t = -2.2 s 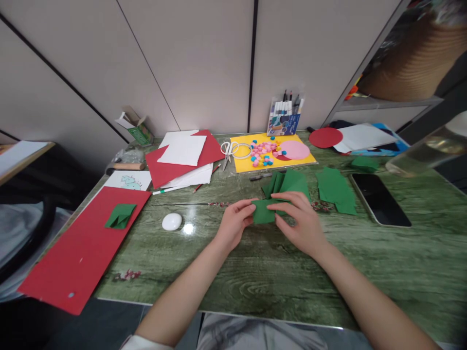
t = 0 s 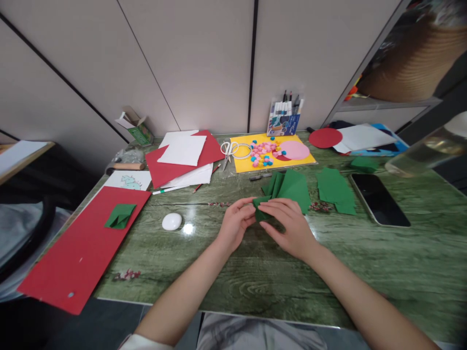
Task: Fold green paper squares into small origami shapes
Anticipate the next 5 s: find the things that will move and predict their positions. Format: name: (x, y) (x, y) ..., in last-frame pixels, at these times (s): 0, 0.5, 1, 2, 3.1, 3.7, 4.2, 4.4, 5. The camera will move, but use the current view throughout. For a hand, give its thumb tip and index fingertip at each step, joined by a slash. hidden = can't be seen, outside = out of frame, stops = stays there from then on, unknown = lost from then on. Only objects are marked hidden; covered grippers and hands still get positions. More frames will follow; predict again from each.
left hand: (256, 209)/(256, 200) (255, 206)/(256, 200) (256, 209)/(258, 200) (258, 207)/(260, 203) (266, 216)/(263, 213) (263, 213)/(260, 212) (263, 214)/(261, 207) (268, 218)/(265, 207) (264, 215)/(266, 208)
right hand: (265, 223)/(258, 209) (276, 215)/(264, 211) (274, 211)/(270, 205) (275, 211)/(272, 209) (273, 211)/(271, 210) (274, 212)/(272, 204) (272, 211)/(275, 210) (274, 210)/(276, 209) (274, 212)/(276, 202)

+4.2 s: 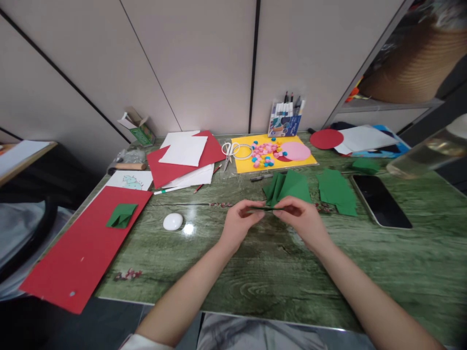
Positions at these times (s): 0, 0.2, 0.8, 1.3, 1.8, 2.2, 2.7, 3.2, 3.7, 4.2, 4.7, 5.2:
green folded origami paper: (266, 208) (265, 209) (262, 206) (259, 209) (260, 209) (262, 217) (259, 216) (261, 217) (261, 221) (262, 223) (260, 223) (265, 219)
right hand: (274, 212)/(276, 210) (276, 211)/(278, 209) (275, 213)/(277, 203) (272, 215)/(271, 207) (271, 213)/(271, 211) (275, 214)/(269, 217) (267, 218)/(268, 213) (272, 223)/(266, 211) (270, 225)/(266, 218) (268, 229)/(264, 218) (268, 223)/(266, 222) (273, 211)/(275, 215)

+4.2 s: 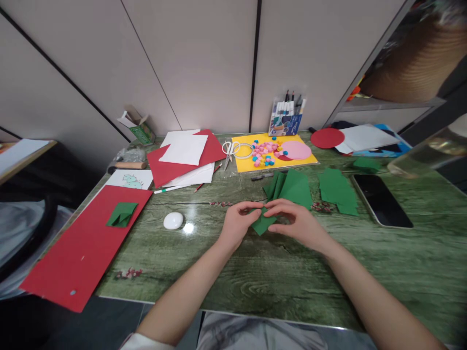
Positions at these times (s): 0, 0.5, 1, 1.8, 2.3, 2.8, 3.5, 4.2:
green folded origami paper: (263, 222) (261, 222) (266, 218) (271, 217) stops
right hand: (269, 228)/(265, 217) (269, 222)/(267, 221) (273, 210)/(276, 214) (271, 216)/(274, 197) (271, 215)/(272, 203) (272, 214)/(274, 203) (278, 206)/(277, 199) (275, 210)/(276, 199)

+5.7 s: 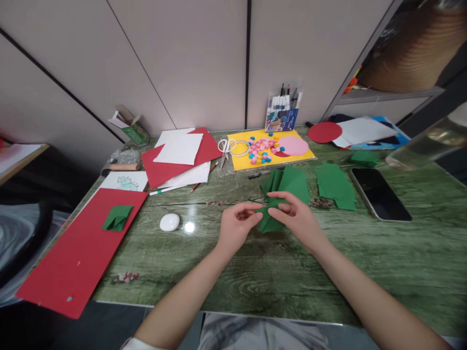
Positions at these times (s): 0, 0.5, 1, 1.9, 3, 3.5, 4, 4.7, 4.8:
left hand: (262, 215)/(263, 208) (263, 215)/(262, 208) (263, 213)/(262, 207) (261, 211)/(258, 203) (258, 209)/(254, 203) (256, 208)/(253, 204) (264, 215)/(262, 208) stops
right hand: (269, 210)/(268, 197) (267, 214)/(265, 199) (266, 216)/(264, 197) (263, 220)/(262, 196) (259, 224)/(262, 192) (261, 224)/(264, 189) (265, 213)/(265, 198) (272, 203)/(275, 215) (275, 200)/(276, 214)

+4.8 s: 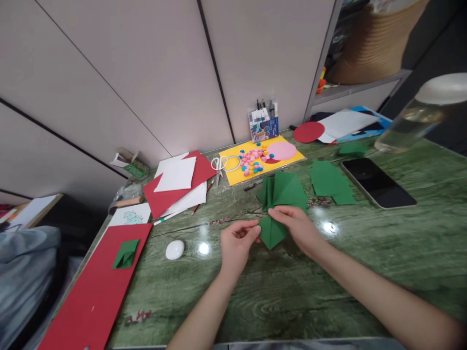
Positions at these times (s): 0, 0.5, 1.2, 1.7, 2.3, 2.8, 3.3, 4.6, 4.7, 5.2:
green folded origami paper: (271, 231) (270, 231) (267, 229) (269, 230) (270, 229) (271, 230) (272, 230) (262, 220) stops
left hand: (260, 227)/(259, 223) (259, 227)/(258, 222) (258, 224)/(256, 220) (259, 226)/(258, 221) (259, 225)/(258, 220) (261, 226)/(259, 221) (261, 227)/(260, 222) (253, 221)/(251, 216) (252, 221)/(251, 216) (255, 225)/(250, 214)
right hand: (269, 211)/(274, 224) (268, 212)/(270, 224) (262, 222)/(271, 229) (267, 214)/(268, 220) (269, 209)/(268, 220) (268, 214)/(278, 226) (270, 209)/(281, 225) (260, 239)/(255, 221) (260, 238)/(256, 222) (271, 219)/(268, 207)

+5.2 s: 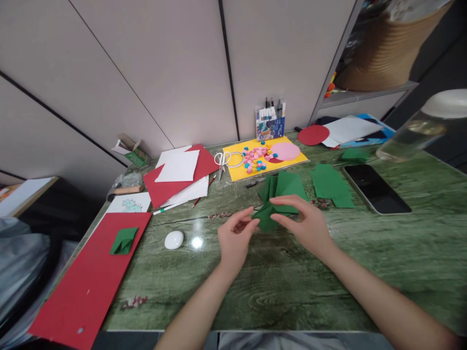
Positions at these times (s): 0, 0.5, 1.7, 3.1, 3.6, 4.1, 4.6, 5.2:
left hand: (257, 220)/(253, 209) (257, 221)/(254, 211) (255, 218)/(255, 211) (259, 220)/(257, 209) (253, 216)/(254, 208) (257, 219)/(255, 213) (248, 211)/(250, 208) (254, 217)/(253, 208)
right hand: (274, 215)/(272, 204) (273, 219)/(271, 219) (265, 230)/(264, 214) (271, 212)/(271, 211) (277, 215)/(264, 213) (268, 213)/(272, 213) (266, 218)/(267, 214) (278, 218)/(265, 219)

